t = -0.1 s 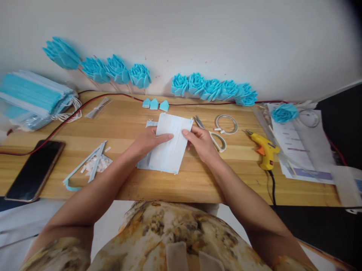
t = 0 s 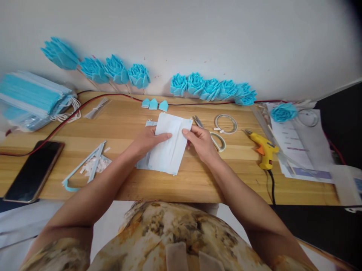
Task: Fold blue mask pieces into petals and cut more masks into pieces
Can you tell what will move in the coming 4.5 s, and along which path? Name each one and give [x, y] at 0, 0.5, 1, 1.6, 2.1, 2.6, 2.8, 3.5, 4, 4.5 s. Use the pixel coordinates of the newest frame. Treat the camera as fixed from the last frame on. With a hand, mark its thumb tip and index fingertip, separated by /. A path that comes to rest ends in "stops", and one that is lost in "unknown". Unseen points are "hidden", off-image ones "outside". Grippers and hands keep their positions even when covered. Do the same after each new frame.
pale blue-white mask sheet: [170, 142] [168, 141] [169, 145] [170, 145] [169, 146] [172, 147] [170, 148] [174, 136] [172, 129] [171, 125]
left hand: [173, 134]/[170, 136] [173, 134]/[170, 135] [174, 134]/[170, 138] [175, 136]/[170, 138] [173, 134]/[169, 137] [174, 135]/[173, 135] [173, 133]/[172, 133] [176, 141]/[171, 141] [176, 141]/[172, 135] [173, 135]/[170, 134]
right hand: [182, 130]/[182, 137] [183, 129]/[185, 137] [180, 132]/[181, 139] [180, 132]/[181, 140] [178, 134]/[180, 139] [176, 137]/[177, 137] [177, 136]/[178, 137] [184, 127]/[182, 134] [178, 134]/[177, 138] [181, 131]/[184, 139]

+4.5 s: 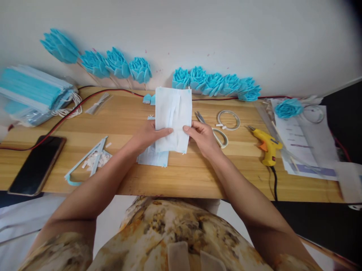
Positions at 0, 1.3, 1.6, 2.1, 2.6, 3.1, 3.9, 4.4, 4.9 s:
pale blue-white mask sheet: [173, 120] [181, 121] [179, 124] [179, 119] [179, 119] [173, 118] [172, 115] [176, 110] [181, 114]
right hand: [183, 126]/[186, 134] [181, 129]/[180, 130] [179, 130]/[179, 133] [180, 129]/[183, 134] [180, 129]/[181, 133] [180, 127]/[180, 135] [178, 131]/[181, 137] [179, 129]/[182, 136] [177, 133]/[178, 135]

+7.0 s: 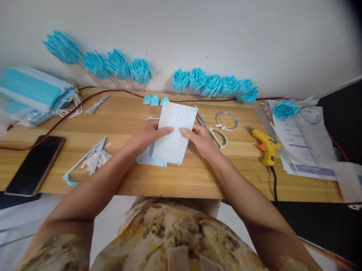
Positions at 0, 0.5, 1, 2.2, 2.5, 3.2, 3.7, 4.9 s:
pale blue-white mask sheet: [174, 132] [171, 137] [172, 140] [174, 141] [172, 142] [173, 144] [184, 116] [169, 145]
left hand: [175, 129]/[170, 132] [174, 129]/[170, 130] [178, 135]/[173, 135] [176, 132]/[175, 132] [173, 128]/[173, 129] [179, 143]/[173, 143] [164, 118]/[161, 122] [175, 144]/[176, 140]
right hand: [180, 130]/[177, 132] [181, 129]/[182, 134] [182, 126]/[179, 129] [178, 131]/[177, 133] [179, 131]/[178, 132] [187, 123]/[189, 126] [211, 106]/[209, 110] [186, 124]/[184, 128]

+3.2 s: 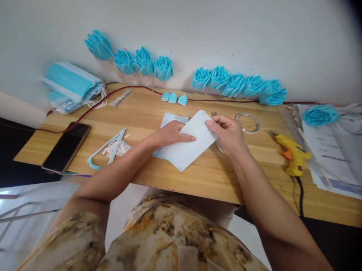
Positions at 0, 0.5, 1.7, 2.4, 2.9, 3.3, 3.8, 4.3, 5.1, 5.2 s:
pale blue-white mask sheet: [190, 140] [204, 113] [186, 141] [181, 126] [143, 88] [154, 118] [167, 154] [182, 139] [210, 113] [207, 110]
left hand: [197, 139]/[190, 140] [184, 113]/[179, 118] [194, 140]/[193, 137] [190, 124]/[184, 121] [152, 86]/[151, 93] unknown
right hand: [207, 120]/[208, 124] [234, 104]/[232, 108] [206, 121]/[202, 125] [246, 107]/[238, 112] [214, 140]/[209, 137] [183, 125]/[185, 114] [184, 118]/[183, 116] [190, 111]/[187, 113] [235, 97]/[222, 101] [225, 105]/[213, 109]

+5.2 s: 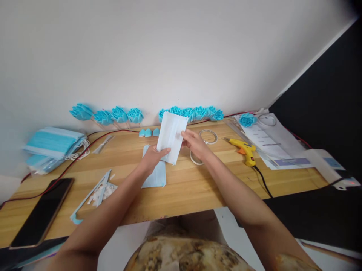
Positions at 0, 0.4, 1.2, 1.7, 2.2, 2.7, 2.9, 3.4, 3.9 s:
pale blue-white mask sheet: [171, 137] [168, 142] [167, 147] [170, 153] [171, 162] [172, 159] [174, 150] [155, 131] [153, 129]
left hand: [174, 149]/[172, 147] [164, 140]/[165, 138] [170, 147]/[167, 147] [172, 151]/[170, 156] [161, 140]/[161, 141] [158, 136]/[163, 142] [170, 151]/[170, 152] [159, 140]/[158, 138] [164, 144]/[159, 138]
right hand: [179, 132]/[176, 135] [171, 142]/[171, 141] [171, 141]/[174, 144] [173, 139]/[175, 141] [170, 144]/[172, 147] [172, 141]/[174, 145] [178, 133]/[179, 135] [170, 143]/[169, 145] [168, 149]/[165, 146]

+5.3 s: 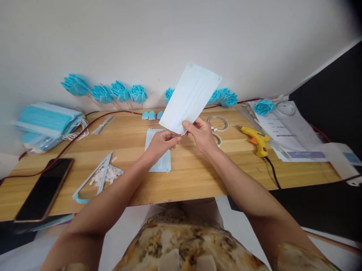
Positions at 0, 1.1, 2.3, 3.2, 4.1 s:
pale blue-white mask sheet: [190, 98] [187, 109] [198, 105] [176, 126] [169, 135]
left hand: [183, 138]/[180, 140] [166, 119]/[171, 125] [172, 127]/[171, 132] [174, 128]/[172, 126] [173, 127]/[169, 128]
right hand: [182, 122]/[183, 125] [182, 122]/[183, 124] [193, 113]/[191, 116] [180, 126]/[180, 131] [180, 124]/[178, 127]

